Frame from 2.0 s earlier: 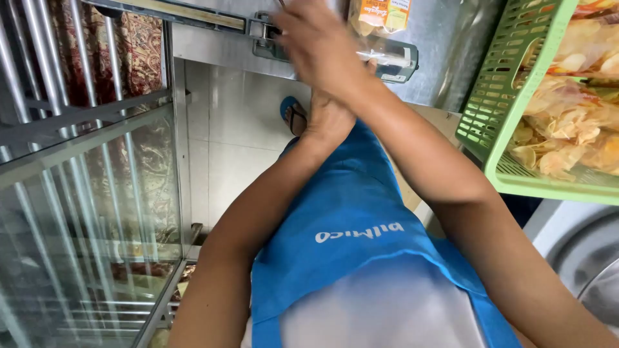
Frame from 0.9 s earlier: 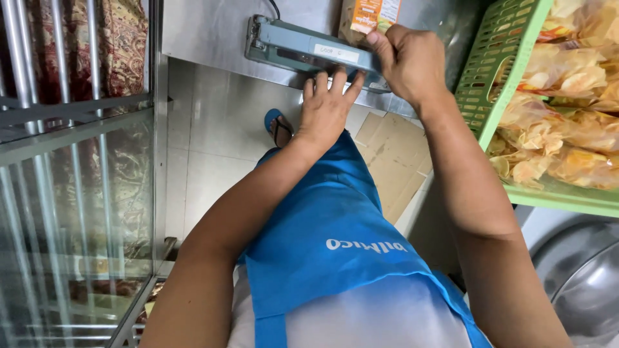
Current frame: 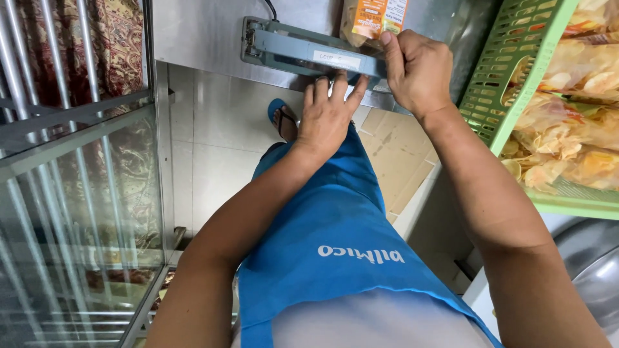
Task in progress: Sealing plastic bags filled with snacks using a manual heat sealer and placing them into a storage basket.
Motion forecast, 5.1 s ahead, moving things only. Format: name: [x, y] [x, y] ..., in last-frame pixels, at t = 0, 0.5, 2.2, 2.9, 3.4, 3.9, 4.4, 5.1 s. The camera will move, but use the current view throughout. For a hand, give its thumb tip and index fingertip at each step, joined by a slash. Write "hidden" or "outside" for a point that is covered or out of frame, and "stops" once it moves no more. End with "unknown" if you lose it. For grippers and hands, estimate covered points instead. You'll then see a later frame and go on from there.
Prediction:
blue-grey heat sealer lever: [329, 57] [330, 57] [329, 58] [150, 30] [154, 15] stops
chip bag with orange label: [374, 17] [374, 17] [378, 8] [374, 8] [376, 3] [382, 9] [387, 15] [424, 33]
left hand: [344, 98]/[364, 78] [344, 97]/[365, 78] [343, 102]/[366, 77] [335, 105]/[347, 87] [343, 96]/[358, 70] [348, 70]/[351, 70] [402, 5]/[385, 13] [452, 11]/outside
right hand: [388, 36]/[403, 65] [390, 36]/[404, 65] [405, 44]/[404, 58] [151, 56]/[132, 21] [388, 44]/[389, 51] [382, 71]/[379, 68] [386, 75]/[381, 70] [400, 108]/[418, 73]

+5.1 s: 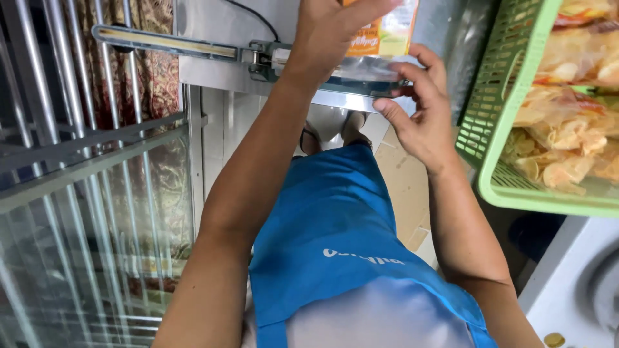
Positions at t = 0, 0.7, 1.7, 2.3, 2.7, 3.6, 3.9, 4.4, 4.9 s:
chip bag with orange label: [383, 27] [572, 179] hidden hidden hidden hidden hidden hidden hidden
left hand: [395, 2]/outside [440, 144]/[445, 81] [405, 89]/[405, 49] [440, 4]/outside outside outside outside outside outside
right hand: [376, 101]/[390, 67] [561, 213]/[603, 166] unknown

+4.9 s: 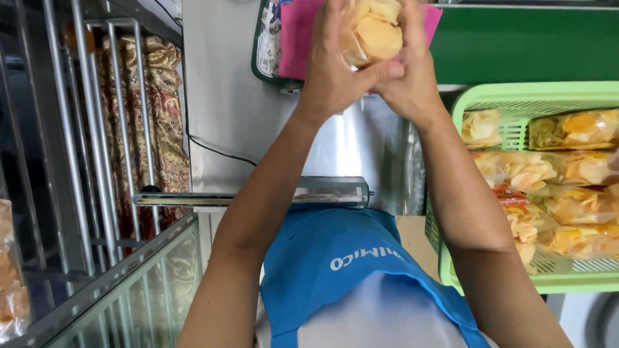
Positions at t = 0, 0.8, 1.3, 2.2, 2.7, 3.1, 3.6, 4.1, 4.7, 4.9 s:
chip bag with orange label: [371, 34] [365, 64] [360, 64] [354, 38] [365, 39] [361, 47] [360, 40] [362, 39] [368, 58] [369, 60]
left hand: [399, 73]/outside [372, 103]/[353, 13] [376, 108]/[345, 16] [356, 55]/[339, 23] [350, 33]/[351, 19] [355, 43]/[351, 35] [361, 32]/[351, 23] [359, 50]/[357, 47] [368, 58]/[362, 56] [372, 51]/[368, 46]
right hand: [356, 63]/outside [409, 63]/outside [395, 53]/outside [371, 62]/[379, 35] [379, 35]/[383, 35] [375, 42]/[380, 41] [379, 29]/[390, 26] [372, 47]/[378, 44] [377, 54]/[380, 51] [377, 52]/[381, 47]

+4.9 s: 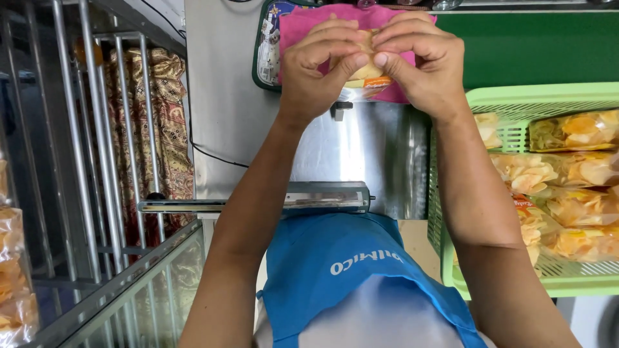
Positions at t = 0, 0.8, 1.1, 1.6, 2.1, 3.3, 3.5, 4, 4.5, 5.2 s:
chip bag with orange label: [366, 64] [375, 66] [373, 65] [368, 67] [366, 68] [360, 173] [347, 178] [330, 187] [330, 196] [329, 196]
left hand: [368, 55]/[364, 50] [375, 43]/[380, 29] [377, 38]/[375, 20] [361, 39]/[359, 38] [354, 41]/[357, 31] [350, 142]/[354, 146] [333, 155]/[335, 158] [316, 200]/[321, 204] [315, 209]/[321, 211] [319, 221]/[320, 211]
right hand: [373, 56]/[377, 51] [382, 39]/[385, 28] [384, 43]/[392, 19] [386, 39]/[388, 32] [393, 35]/[387, 31] [383, 140]/[380, 132] [369, 154]/[362, 156] [343, 200]/[341, 201] [342, 214]/[338, 213] [337, 216]/[335, 212]

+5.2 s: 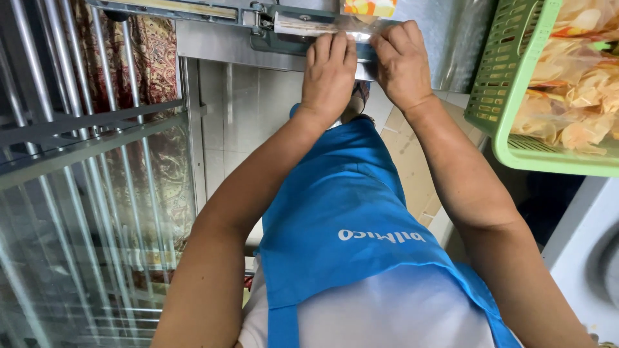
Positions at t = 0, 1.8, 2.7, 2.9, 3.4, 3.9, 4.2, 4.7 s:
blue-grey heat sealer lever: [164, 6] [181, 15] [325, 26] stops
chip bag with orange label: [368, 8] outside [361, 0] [359, 1] [361, 2] stops
left hand: [345, 56]/[350, 37] [333, 78]/[347, 53] [344, 80]/[362, 44] [341, 79]/[362, 42] [345, 75]/[362, 42] stops
right hand: [374, 42]/[373, 35] [189, 18]/[185, 7] outside outside outside outside outside outside

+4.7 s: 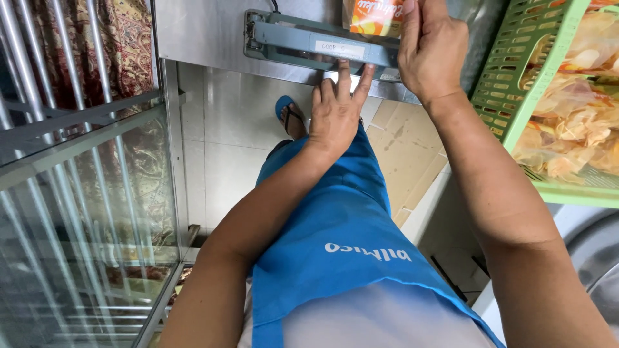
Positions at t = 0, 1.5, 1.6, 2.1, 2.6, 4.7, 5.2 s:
blue-grey heat sealer lever: [331, 46] [150, 15] [140, 21] [157, 17] stops
chip bag with orange label: [372, 15] outside outside [386, 3] [388, 14] hidden hidden
left hand: [350, 94]/[370, 65] [349, 95]/[353, 70] [349, 95]/[353, 68] [350, 33]/[346, 2] outside [394, 87]/[393, 31] [441, 74]/[442, 18]
right hand: [412, 3]/[413, 10] [140, 68]/[98, 19] [158, 75]/[119, 29] [374, 74]/[380, 55] [396, 67]/[391, 59] unknown

